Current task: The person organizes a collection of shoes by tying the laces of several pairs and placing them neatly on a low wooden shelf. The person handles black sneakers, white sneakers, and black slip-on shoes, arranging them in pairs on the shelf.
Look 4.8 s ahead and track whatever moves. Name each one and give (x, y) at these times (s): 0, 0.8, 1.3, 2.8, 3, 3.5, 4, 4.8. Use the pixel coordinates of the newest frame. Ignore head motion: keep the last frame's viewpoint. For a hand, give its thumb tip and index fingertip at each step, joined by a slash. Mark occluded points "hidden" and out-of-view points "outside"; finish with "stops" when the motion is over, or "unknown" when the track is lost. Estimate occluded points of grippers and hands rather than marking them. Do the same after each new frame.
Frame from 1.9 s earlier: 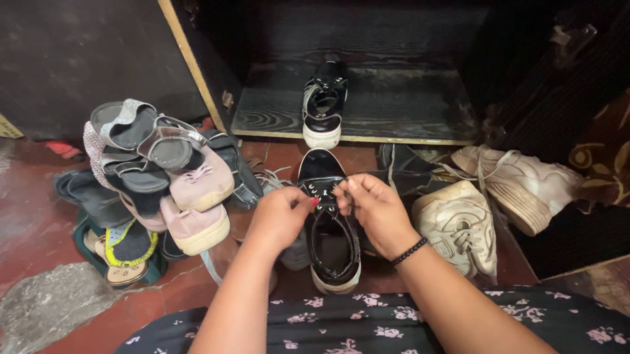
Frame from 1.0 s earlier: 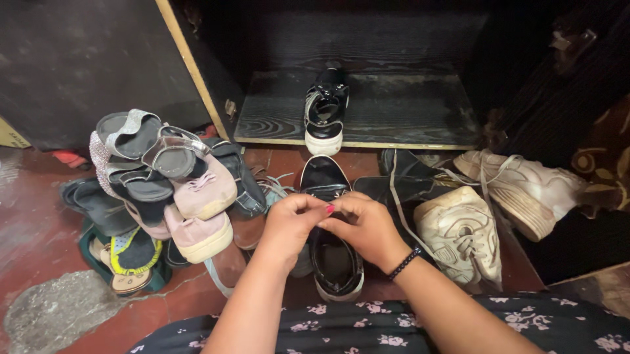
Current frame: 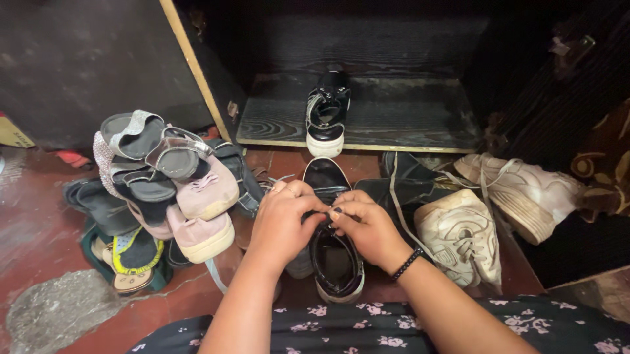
left hand: (322, 218)/(325, 209) (326, 216)/(323, 214) (317, 212)/(314, 209) (335, 216)/(327, 213) (332, 214)/(328, 209) (329, 214)/(325, 212) (327, 215)/(327, 213) (301, 211)/(297, 212)
right hand: (334, 217)/(330, 219) (337, 212)/(333, 219) (340, 207)/(333, 208) (344, 218)/(343, 210) (345, 215)/(345, 197) (337, 220)/(344, 203) (338, 218)/(334, 209) (358, 217)/(359, 212)

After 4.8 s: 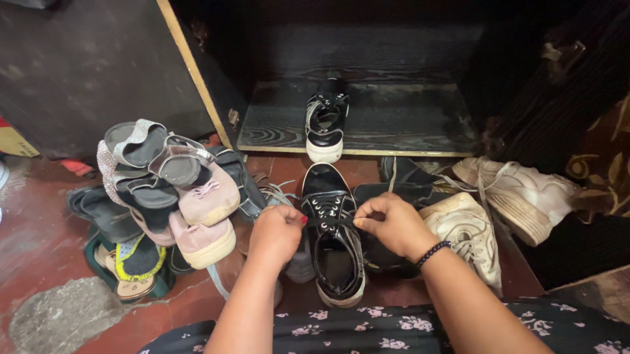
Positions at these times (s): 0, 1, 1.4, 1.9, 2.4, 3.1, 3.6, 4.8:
black sneaker with white sole: (333, 235) (390, 120) (369, 119) stops
dirty white lace-up sneaker: (466, 241) (466, 241) (466, 241) (466, 241) (466, 241) (466, 241) (479, 258) (368, 206)
left hand: (302, 218)/(298, 219) (258, 172)/(283, 179) (254, 171)/(282, 178) (262, 180)/(289, 189) (266, 196)/(302, 211) (317, 190)/(382, 226) (313, 193)/(363, 225) (340, 265)/(321, 217)
right hand: (358, 223)/(359, 219) (411, 130)/(420, 152) (390, 115)/(393, 123) (409, 203)/(413, 192) (455, 288)/(448, 272) (542, 300)/(521, 273) (521, 273)/(526, 229) (405, 158)/(417, 158)

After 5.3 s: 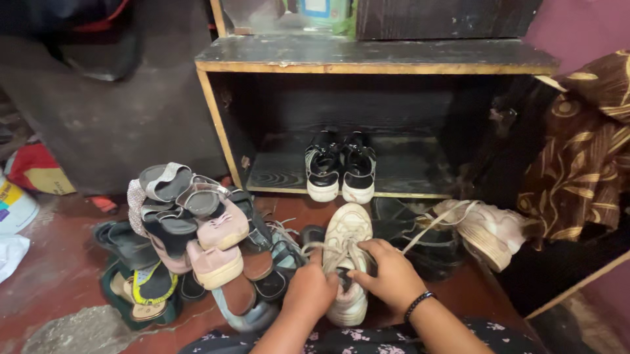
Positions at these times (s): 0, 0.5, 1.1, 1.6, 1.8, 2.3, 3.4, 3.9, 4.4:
left hand: (333, 274)/(316, 247) (335, 265)/(323, 254) (334, 183)/(316, 190) (303, 226)/(300, 203) (323, 269)/(296, 269) (332, 264)/(331, 270) (325, 253)/(327, 256) (324, 241)/(328, 242) (327, 242)/(331, 229)
right hand: (352, 274)/(361, 242) (407, 235)/(408, 231) (433, 210)/(427, 202) (393, 243)/(414, 209) (376, 252)/(393, 239) (349, 254)/(351, 234) (351, 273)/(354, 252) (337, 266)/(335, 240) (341, 251)/(339, 256)

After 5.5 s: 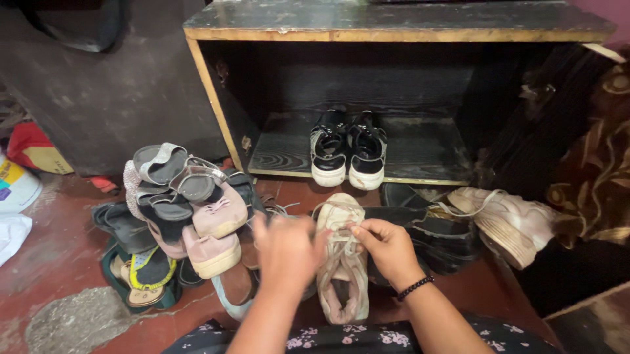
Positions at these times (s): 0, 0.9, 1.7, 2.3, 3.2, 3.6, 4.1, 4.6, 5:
dirty white lace-up sneaker: (342, 259) (344, 259) (346, 258) (342, 258) (341, 252) (337, 234) (343, 249) stops
left hand: (327, 230)/(315, 228) (333, 239)/(332, 240) (333, 240)/(335, 242) (314, 244)/(318, 246) (330, 273)/(325, 248) (338, 247)/(335, 219) (337, 249)/(331, 232) (333, 237)/(327, 238) (323, 238)/(320, 240)
right hand: (354, 230)/(350, 232) (349, 248)/(347, 236) (366, 225)/(368, 231) (463, 187)/(447, 208) (352, 273)/(356, 239) (360, 241)/(360, 216) (360, 251)/(361, 231) (368, 241)/(372, 237) (383, 239)/(389, 238)

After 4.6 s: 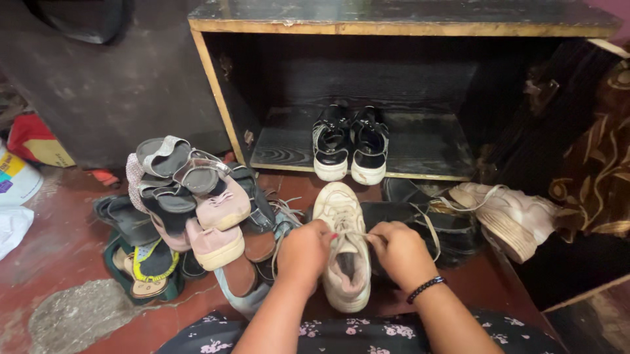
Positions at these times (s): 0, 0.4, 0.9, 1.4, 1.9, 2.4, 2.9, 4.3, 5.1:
left hand: (333, 233)/(328, 234) (323, 235)/(321, 237) (330, 223)/(336, 220) (339, 223)/(341, 223) (337, 221)/(332, 208) (343, 231)/(347, 221) (332, 226)/(334, 222) (341, 228)/(338, 227) (325, 220)/(328, 225)
right hand: (368, 238)/(373, 234) (384, 236)/(389, 235) (368, 217)/(356, 214) (339, 243)/(339, 233) (344, 235)/(347, 236) (351, 228)/(346, 235) (362, 217)/(352, 218) (350, 237)/(351, 216) (362, 236)/(369, 236)

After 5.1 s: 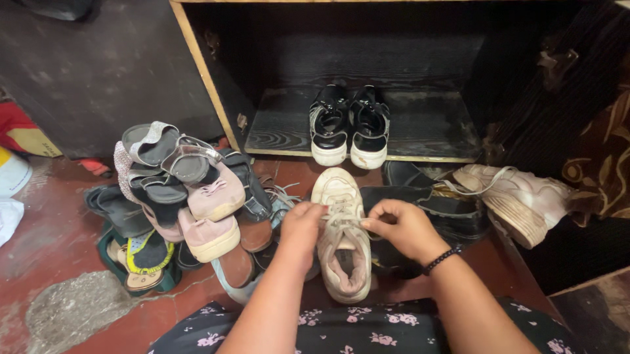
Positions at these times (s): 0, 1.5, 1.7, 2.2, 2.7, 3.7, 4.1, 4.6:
left hand: (324, 208)/(327, 212) (305, 205)/(305, 212) (320, 226)/(316, 217) (339, 229)/(335, 218) (326, 216)/(325, 208) (308, 228)/(309, 221) (309, 214)/(310, 204) (322, 212)/(331, 202)
right hand: (363, 224)/(370, 223) (390, 214)/(399, 211) (388, 223)/(387, 220) (375, 234)/(357, 196) (363, 226)/(354, 213) (363, 227)/(365, 225) (375, 214)/(379, 228) (377, 199)/(367, 201)

